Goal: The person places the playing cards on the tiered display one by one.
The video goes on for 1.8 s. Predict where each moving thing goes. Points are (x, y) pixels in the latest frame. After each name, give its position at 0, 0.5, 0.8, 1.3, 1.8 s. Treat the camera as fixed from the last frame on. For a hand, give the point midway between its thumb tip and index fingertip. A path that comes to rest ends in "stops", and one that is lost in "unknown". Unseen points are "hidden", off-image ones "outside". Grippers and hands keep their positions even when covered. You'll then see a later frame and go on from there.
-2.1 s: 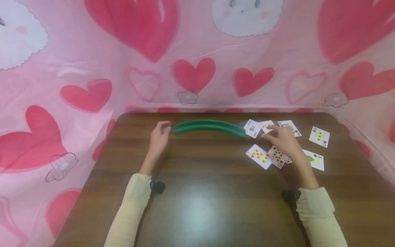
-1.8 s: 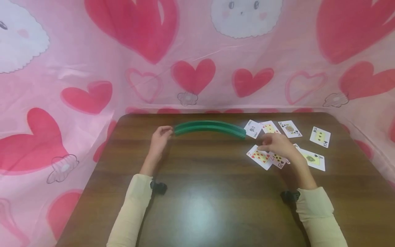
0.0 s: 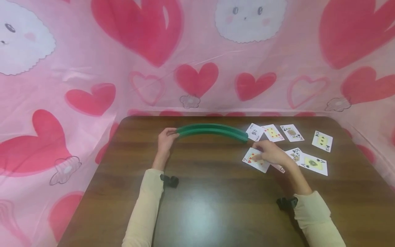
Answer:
seven of hearts playing card: (256, 160) (253, 149) (253, 138) (246, 120) (234, 109)
right hand: (254, 155) (254, 141) (256, 132) (249, 114) (241, 103)

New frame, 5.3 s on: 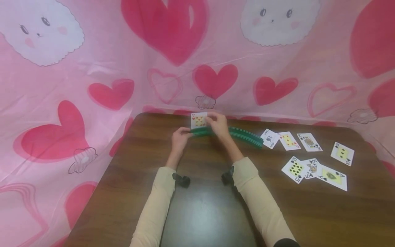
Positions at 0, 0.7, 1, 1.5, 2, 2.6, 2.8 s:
seven of hearts playing card: (199, 120) (199, 120) (200, 120) (201, 121) (208, 120) (212, 120) (212, 120)
right hand: (205, 115) (205, 115) (205, 115) (207, 116) (213, 115) (226, 113) (236, 113)

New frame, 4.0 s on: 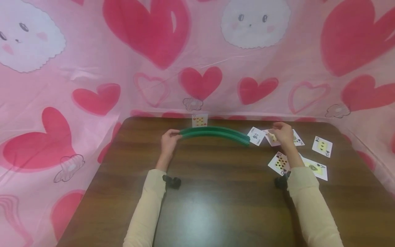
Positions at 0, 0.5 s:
right hand: (274, 127) (277, 135)

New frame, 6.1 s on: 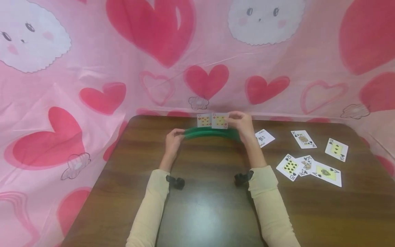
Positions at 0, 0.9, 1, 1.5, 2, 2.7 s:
red diamonds playing card: (220, 121) (217, 126) (216, 126) (215, 127) stops
right hand: (226, 117) (223, 123) (223, 123) (221, 123) (219, 124) (239, 119)

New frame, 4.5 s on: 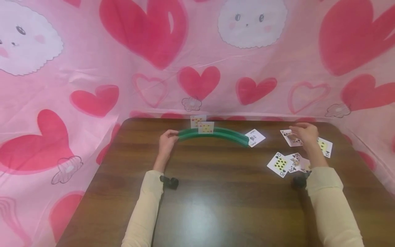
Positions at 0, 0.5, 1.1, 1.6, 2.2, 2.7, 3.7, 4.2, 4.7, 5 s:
king of clubs playing card: (293, 138) (293, 138) (293, 138) (293, 138) (292, 140) (292, 138) (291, 134) (288, 128) (284, 117) (280, 113)
right hand: (296, 125) (298, 126) (299, 129) (296, 136) (295, 140) (299, 135) (299, 129) (299, 119) (297, 111) (292, 107)

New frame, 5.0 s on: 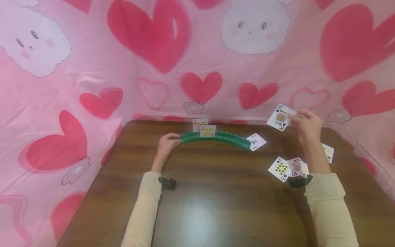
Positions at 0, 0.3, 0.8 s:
king of clubs playing card: (281, 117) (276, 114) (259, 110)
right hand: (294, 112) (288, 106) (271, 103)

